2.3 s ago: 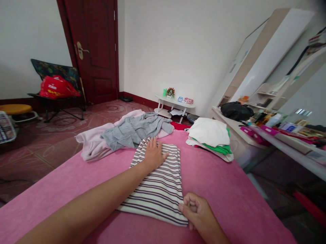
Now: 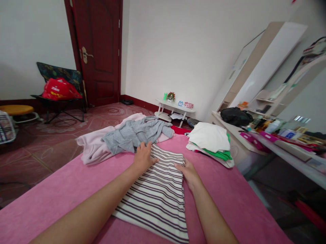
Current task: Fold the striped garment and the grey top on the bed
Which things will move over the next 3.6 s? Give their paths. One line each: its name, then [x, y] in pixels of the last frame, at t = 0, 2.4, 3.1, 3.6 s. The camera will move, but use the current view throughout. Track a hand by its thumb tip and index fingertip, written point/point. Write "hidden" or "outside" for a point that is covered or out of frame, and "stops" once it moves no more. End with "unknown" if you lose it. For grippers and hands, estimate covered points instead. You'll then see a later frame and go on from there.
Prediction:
striped garment: [157, 190] hidden [209, 138] [209, 138]
left hand: [157, 160]/[151, 143] [167, 173]/[168, 176] [167, 173]/[169, 176] [168, 176]/[170, 178]

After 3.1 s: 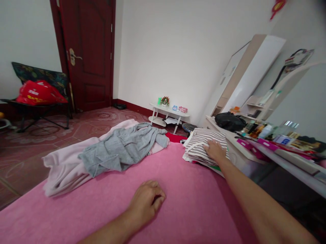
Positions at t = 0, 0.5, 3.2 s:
grey long-sleeved top: [123, 148] [123, 148] [147, 203]
left hand: [162, 198]/[164, 203] [162, 203]/[165, 206] [148, 185]/[148, 166]
right hand: [204, 145]/[206, 142] [165, 184]/[163, 173] [185, 177]/[180, 174]

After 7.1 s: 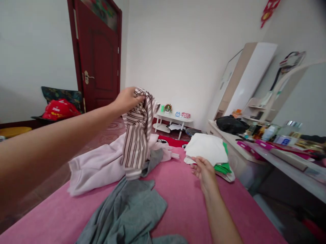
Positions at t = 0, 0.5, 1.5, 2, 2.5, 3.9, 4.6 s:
striped garment: [138, 156] [126, 143] stops
grey long-sleeved top: [127, 213] [127, 213] [127, 213] [127, 213] [127, 213] [127, 213] [150, 210]
white garment: [206, 148] [204, 147] [129, 215] [174, 192] [129, 167] hidden [133, 135]
right hand: [194, 158]/[197, 158] [206, 159]/[209, 154] [149, 193]/[147, 177] [216, 162]/[220, 154] [181, 177]/[181, 180] [182, 162]/[183, 158] [178, 170]/[179, 165]

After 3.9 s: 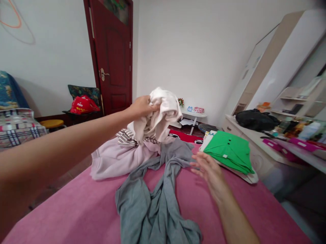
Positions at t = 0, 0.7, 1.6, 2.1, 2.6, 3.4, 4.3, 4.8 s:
grey long-sleeved top: [155, 203] [164, 202] [188, 192] [186, 187] [184, 184] [180, 218] [182, 196] [182, 196]
white garment: hidden [145, 128] [145, 128] [150, 124] [147, 120] [149, 141] stops
pale pink garment: [120, 158] [120, 158] [120, 158] [120, 158] [120, 158] [120, 158] [110, 159] [110, 155]
right hand: [196, 158]/[197, 154] [192, 165]/[192, 160] [162, 224]/[158, 198] [166, 184]/[162, 184] [166, 183]/[162, 183] [190, 183]/[187, 180] [181, 207]/[180, 187] [187, 202]/[183, 194]

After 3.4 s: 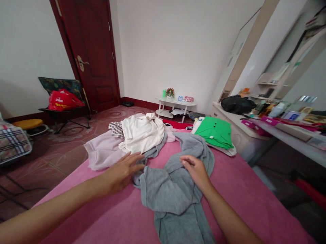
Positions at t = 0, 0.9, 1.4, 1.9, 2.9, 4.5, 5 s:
grey long-sleeved top: [176, 186] [176, 170] [176, 170] [176, 170] [165, 179] [214, 169] [199, 156]
left hand: [130, 172]/[147, 165] [172, 140]/[175, 136] [160, 112]/[160, 110] [169, 140]/[171, 138] [124, 125]/[122, 121] unknown
right hand: [183, 160]/[180, 158] [177, 179]/[175, 164] [181, 175]/[178, 169] [182, 172]/[178, 170] [184, 175]/[182, 172] [288, 135]/[288, 129] unknown

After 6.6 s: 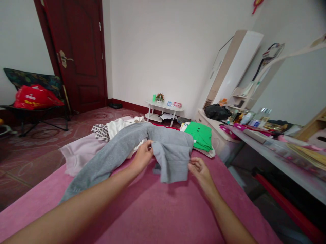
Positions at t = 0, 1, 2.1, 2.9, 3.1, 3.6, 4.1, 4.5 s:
grey long-sleeved top: [150, 142] [140, 149] [148, 178] [140, 168] [141, 163] [142, 163] [142, 163] [148, 171]
left hand: [157, 149]/[157, 149] [130, 151]/[130, 148] [109, 183]/[118, 175] [169, 186]/[170, 170] [169, 185]/[170, 170] [168, 185]/[170, 169] [132, 139]/[132, 130] [117, 136]/[121, 126]
right hand: [188, 165]/[190, 161] [194, 159]/[197, 155] [219, 191]/[219, 202] [182, 159]/[180, 156] [198, 152]/[197, 153] [176, 148]/[175, 146] [174, 152]/[172, 152] [174, 153]/[172, 153]

